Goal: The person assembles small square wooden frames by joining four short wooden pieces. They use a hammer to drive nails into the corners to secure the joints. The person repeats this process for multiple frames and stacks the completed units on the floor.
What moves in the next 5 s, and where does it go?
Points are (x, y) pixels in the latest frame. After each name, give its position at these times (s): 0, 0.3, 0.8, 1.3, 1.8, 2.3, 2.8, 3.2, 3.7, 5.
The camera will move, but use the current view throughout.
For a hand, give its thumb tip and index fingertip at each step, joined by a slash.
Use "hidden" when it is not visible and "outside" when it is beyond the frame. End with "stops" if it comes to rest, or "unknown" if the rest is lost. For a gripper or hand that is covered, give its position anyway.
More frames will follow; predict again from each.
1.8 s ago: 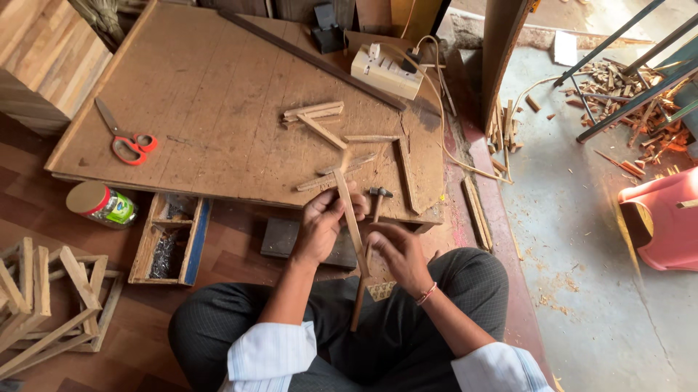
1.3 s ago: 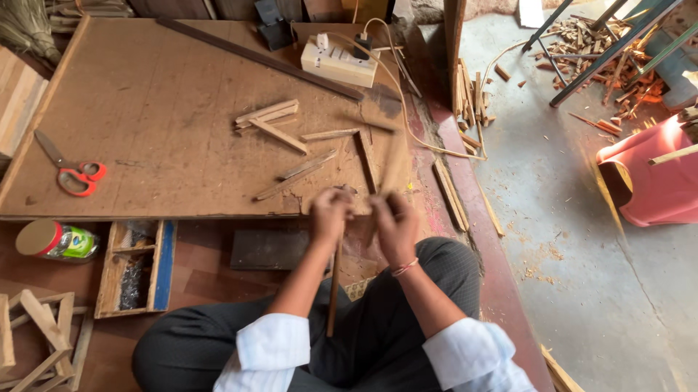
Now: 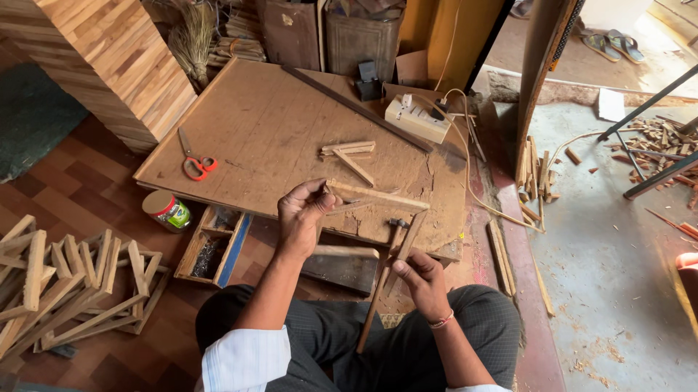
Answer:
small hammer with wooden handle: (380, 285) (380, 285) (380, 285) (380, 285) (380, 285) (380, 285) (380, 285) (380, 273) (401, 254) (406, 251)
L-shaped wooden half frame: (373, 197) (372, 210) (399, 219) (342, 283) (317, 221) (316, 233) (317, 231) (318, 231) (319, 232) (309, 229)
L-shaped wooden half frame: (404, 248) (395, 255) (365, 242) (305, 217) (287, 245) (288, 244) (288, 244) (293, 249) stops
left hand: (331, 196)/(331, 183) (332, 203)/(335, 194) (357, 228)/(354, 217) (339, 238)/(361, 224) (358, 236)/(359, 228) (352, 242)/(356, 231) (351, 242)/(355, 231) (358, 236)/(355, 230) (358, 235)/(351, 233) (356, 230)/(355, 218)
right hand: (395, 264)/(390, 255) (387, 265)/(386, 256) (354, 233)/(366, 215) (350, 231)/(339, 223) (348, 252)/(348, 248) (350, 251)/(354, 250) (351, 251)/(353, 251) (375, 271)/(379, 275) (422, 297)/(423, 275) (402, 278)/(396, 281)

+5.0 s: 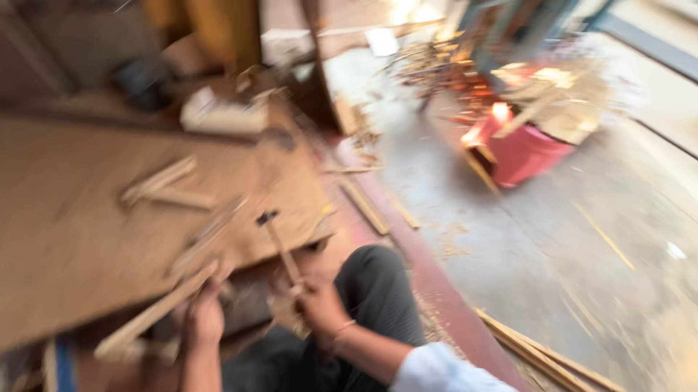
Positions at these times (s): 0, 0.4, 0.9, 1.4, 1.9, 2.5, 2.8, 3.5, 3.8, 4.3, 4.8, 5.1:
small hammer with wooden handle: (285, 257) (282, 255) (283, 268) (283, 268) (283, 268) (283, 268) (283, 268) (282, 271) (279, 252) (284, 285) (286, 283) (291, 281)
L-shaped wooden half frame: (158, 310) (196, 294) (200, 297) (166, 311) (169, 316) (167, 318) (167, 317) (161, 322) (156, 322) (159, 324) (162, 322) (163, 320)
L-shaped wooden half frame: (147, 351) (145, 339) (142, 325) (214, 326) (148, 353) (142, 358) (141, 356) (144, 357) (139, 359) (148, 373) stops
left hand: (219, 274)/(211, 262) (130, 298)/(158, 276) (183, 311)/(196, 287) (212, 290)/(206, 284) (218, 295)/(203, 278) (219, 302)/(213, 284) (217, 304)/(214, 286) (220, 294)/(216, 287) (212, 291)/(209, 282) (209, 296)/(201, 298) (210, 293)/(206, 293) (211, 292)/(206, 284)
right hand: (295, 287)/(291, 293) (272, 312)/(285, 270) (252, 312)/(249, 291) (223, 310)/(223, 297) (247, 308)/(235, 298) (226, 301)/(221, 294) (228, 303)/(220, 293) (271, 283)/(268, 289) (304, 300)/(296, 296) (330, 325)/(322, 304) (324, 321)/(315, 301) (326, 316)/(316, 296)

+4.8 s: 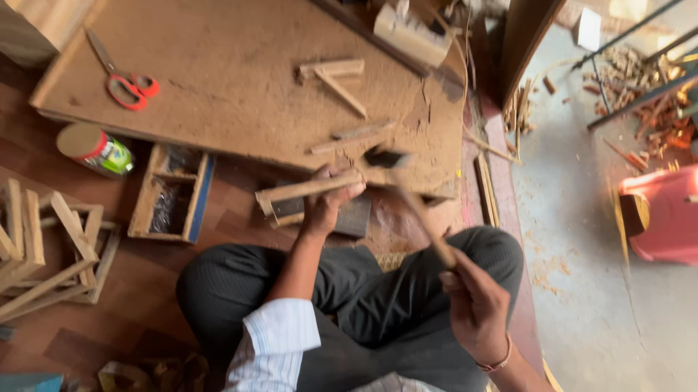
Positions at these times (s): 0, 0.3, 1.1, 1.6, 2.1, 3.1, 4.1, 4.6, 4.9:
small hammer with wooden handle: (420, 216) (425, 217) (409, 219) (401, 211) (384, 221) stops
L-shaped wooden half frame: (310, 187) (308, 186) (306, 175) outside hidden hidden hidden hidden hidden
L-shaped wooden half frame: (281, 220) (282, 219) (288, 215) outside hidden hidden hidden hidden hidden
short mitred wooden strip: (341, 93) (341, 93) (341, 93) (341, 93) (341, 93) (353, 79) (320, 189) (332, 186) (326, 179)
long mitred wooden strip: (514, 214) (514, 214) (514, 214) (514, 214) (514, 214) (514, 214) (555, 222) (486, 194) (383, 182)
long mitred wooden strip: (486, 189) (486, 189) (486, 189) (486, 189) (486, 189) (486, 190) (469, 196) stops
left hand: (356, 186)/(351, 184) (354, 186)/(351, 177) (358, 176)/(361, 177) (110, 186)/(60, 159) (46, 192)/(21, 178) (356, 96)/(352, 85) (337, 199)/(332, 192) (376, 205)/(376, 191) (372, 188)/(368, 175)
right hand: (444, 268)/(446, 246) (445, 265)/(447, 242) (409, 242)/(402, 240) (393, 231)/(388, 226) (392, 231)/(399, 215) (488, 216)/(499, 212) (573, 231)/(569, 230) (491, 193)/(500, 183) (380, 191)/(387, 179)

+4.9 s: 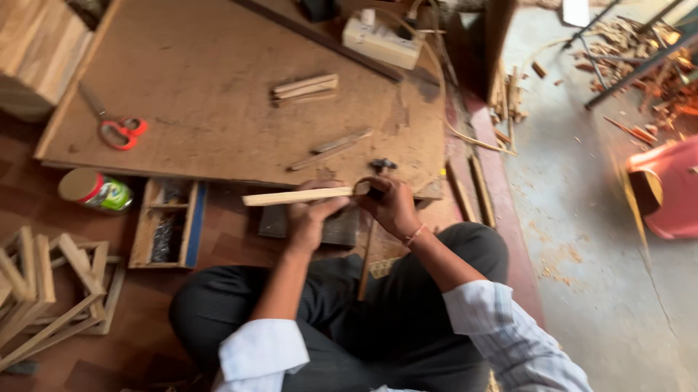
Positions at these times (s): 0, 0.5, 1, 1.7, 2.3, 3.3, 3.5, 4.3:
small hammer with wooden handle: (370, 234) (370, 234) (370, 234) (370, 234) (408, 212) (393, 216) (394, 221) (366, 231)
short mitred wooden strip: (298, 196) (294, 201) (294, 199) (295, 199) (298, 196) (298, 199) (300, 198) (292, 177)
long mitred wooden strip: (361, 191) (346, 194) (347, 195) (346, 194) (340, 192) (343, 193) (344, 193) (355, 200)
left hand: (343, 200)/(339, 187) (337, 199)/(335, 186) (339, 200)/(339, 187) (337, 198)/(340, 187) (340, 193)/(337, 187) (341, 192)/(340, 186) (344, 195)/(343, 188) (344, 169)/(347, 153)
right hand: (354, 200)/(361, 188) (342, 206)/(345, 195) (339, 208)/(338, 195) (342, 208)/(350, 188) (421, 255)/(424, 235) (423, 259)/(421, 237) (425, 261)/(420, 239) (357, 239)/(364, 234)

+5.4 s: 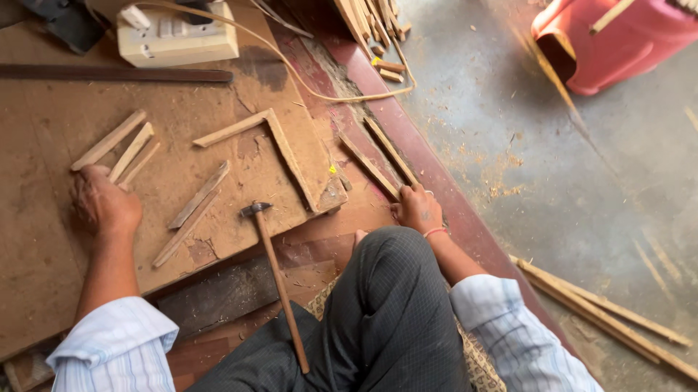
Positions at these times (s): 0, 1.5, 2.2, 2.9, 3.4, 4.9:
small hammer with wooden handle: (279, 285) (279, 285) (279, 285) (279, 285) (279, 285) (262, 286)
short pale mitred wooden strip: (131, 152) (101, 285) (143, 345) (133, 352) (135, 344) (146, 323)
long mitred wooden strip: (370, 168) (273, 268) (217, 296) (204, 302) (205, 292) (193, 288)
left hand: (125, 177)/(104, 158) (171, 300)/(156, 278) (193, 319)/(186, 294) (187, 321)/(178, 301) (187, 315)/(180, 293) (189, 288)/(183, 278)
right hand: (394, 203)/(402, 196) (315, 247)/(302, 238) (216, 298)/(221, 292) (206, 302)/(200, 299) (210, 296)/(203, 291) (308, 335)/(293, 314)

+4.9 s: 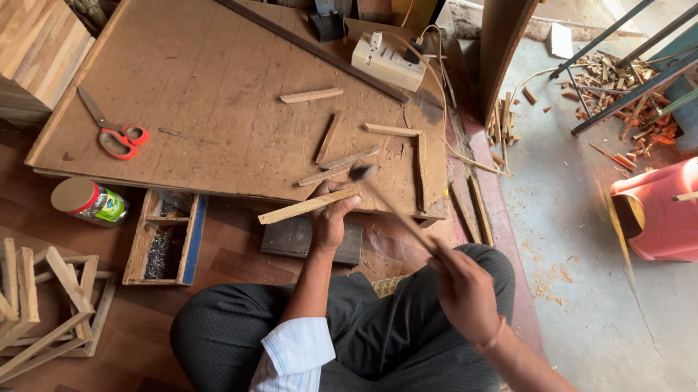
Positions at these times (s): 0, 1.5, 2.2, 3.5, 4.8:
small hammer with wooden handle: (406, 221) (387, 230) stops
short mitred wooden strip: (393, 130) (393, 130) (389, 112) (283, 220) (269, 228)
long mitred wooden strip: (422, 171) (422, 171) (435, 155) (349, 238) (355, 229)
short pale mitred wooden strip: (309, 205) (329, 179) (321, 177) (323, 214) (315, 217)
long mitred wooden strip: (354, 199) (349, 194) (300, 234) (283, 217) (271, 224)
left hand: (352, 197)/(350, 190) (356, 194)/(354, 183) (288, 190)/(287, 183) (359, 224)/(355, 212) (359, 223)/(360, 212)
right hand: (437, 263)/(437, 241) (410, 201)/(431, 189) (450, 173)/(460, 166) (357, 235)/(366, 231) (359, 230)/(359, 218)

